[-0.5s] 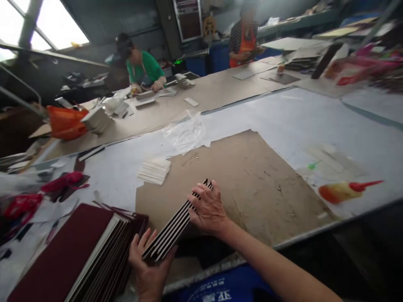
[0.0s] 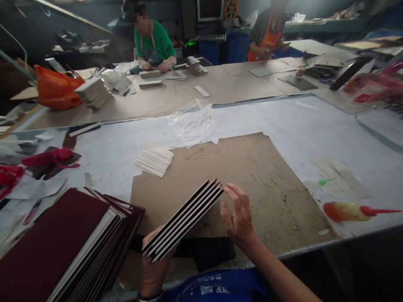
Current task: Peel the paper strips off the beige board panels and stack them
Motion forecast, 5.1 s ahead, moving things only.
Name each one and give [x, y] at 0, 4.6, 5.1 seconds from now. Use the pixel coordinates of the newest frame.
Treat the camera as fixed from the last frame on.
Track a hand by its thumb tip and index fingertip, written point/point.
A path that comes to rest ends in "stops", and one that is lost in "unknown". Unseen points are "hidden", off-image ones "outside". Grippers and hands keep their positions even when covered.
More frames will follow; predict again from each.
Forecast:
bunch of maroon and beige panels: [183, 221] [198, 205] [156, 222]
right hand: [222, 205]/[222, 188] [218, 190]/[214, 178] unknown

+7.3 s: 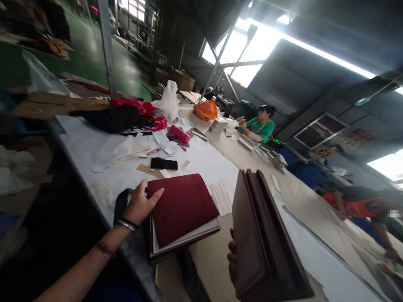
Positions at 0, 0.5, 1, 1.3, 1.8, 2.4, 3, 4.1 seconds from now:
bunch of maroon and beige panels: [264, 239] [284, 244] [217, 217] [199, 212] [189, 208] [185, 208] [165, 203] hidden
beige panel with paper strip: hidden hidden [242, 232] [207, 219] [195, 210] [194, 209] [216, 202] [192, 213]
left hand: [161, 188]/[147, 178] [162, 190]/[155, 176] [170, 185]/[186, 185] [176, 197]/[187, 194] [167, 203]/[170, 190] [164, 203]/[167, 193] [166, 201]/[172, 194] unknown
right hand: [256, 243]/[229, 234] [246, 233]/[228, 226] [243, 232]/[225, 231] [240, 217]/[234, 215] [223, 206]/[224, 200] [218, 205]/[218, 204] [242, 201]/[242, 205] [215, 204]/[215, 209]

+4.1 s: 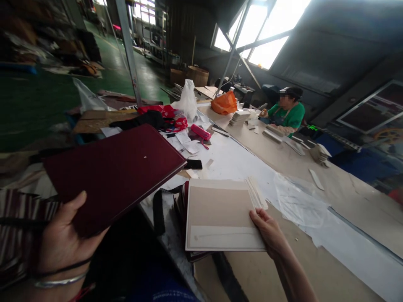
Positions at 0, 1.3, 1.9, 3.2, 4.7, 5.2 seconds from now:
bunch of maroon and beige panels: hidden [149, 175] [250, 167] [222, 212] [211, 203] [191, 201]
beige panel with paper strip: [224, 216] [214, 221] stops
beige panel with maroon back: hidden hidden [250, 167] [224, 211] [212, 204] [192, 201]
right hand: [250, 210]/[250, 214] [217, 209]/[226, 187] [258, 183]/[254, 175] [258, 222]/[254, 216] [266, 209]/[254, 198] [231, 228]/[234, 208]

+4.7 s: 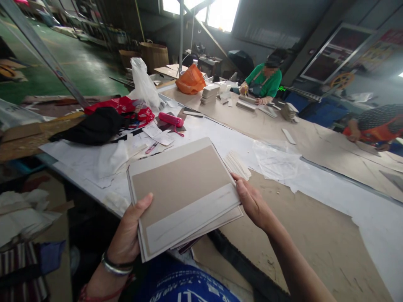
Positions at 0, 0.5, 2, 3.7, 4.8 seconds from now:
bunch of maroon and beige panels: [184, 195] [164, 198] [166, 201] [91, 177] [130, 176]
beige panel with maroon back: [185, 195] [165, 198] [173, 198] [216, 163] [199, 206]
left hand: [153, 197]/[159, 190] [143, 201]/[147, 193] [141, 201]/[148, 193] [43, 203]/[61, 184] [94, 189]/[107, 176]
right hand: [239, 182]/[229, 173] [208, 212]/[209, 191] [210, 183]/[216, 173] [242, 191]/[239, 197] [176, 224]/[174, 211]

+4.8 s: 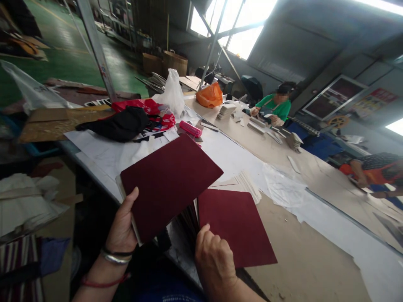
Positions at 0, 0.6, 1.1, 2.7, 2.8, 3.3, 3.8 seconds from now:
bunch of maroon and beige panels: [170, 185] [165, 186] [149, 191] [162, 186] [162, 188] [163, 181] [209, 208]
beige panel with paper strip: [238, 248] [238, 248] [238, 248] [232, 227] [234, 228] [327, 208] [307, 213]
beige panel with maroon back: [234, 226] [246, 199] [249, 207] [202, 207] [203, 208] [208, 200] [238, 239]
left hand: [140, 192]/[150, 180] [134, 198]/[143, 184] [112, 210]/[126, 191] [140, 208]/[142, 192] [138, 207]/[141, 191] [139, 201]/[143, 186] [192, 212]/[189, 198]
right hand: [211, 242]/[208, 228] [262, 230]/[244, 215] [286, 213]/[277, 209] [264, 231]/[260, 232] [265, 230]/[263, 232] [359, 245]/[359, 246] [347, 254]/[339, 252]

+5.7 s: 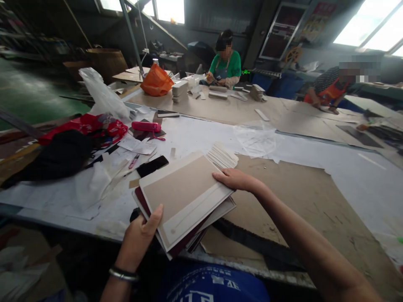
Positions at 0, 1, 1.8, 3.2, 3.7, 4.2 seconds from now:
bunch of maroon and beige panels: [179, 206] [158, 167] [190, 203] [182, 201] stops
beige panel with paper strip: [186, 195] [168, 174] [193, 199] [183, 198] stops
black fabric strap: [249, 241] [249, 241] [249, 241] [226, 220] [281, 215] [261, 192]
left hand: [163, 207]/[162, 210] [157, 218]/[135, 204] [168, 212]/[165, 209] unknown
right hand: [212, 172]/[219, 181] [222, 165]/[224, 150] [197, 167]/[210, 167] [228, 230]/[227, 230] [260, 242]/[251, 236] [227, 232]/[220, 234]

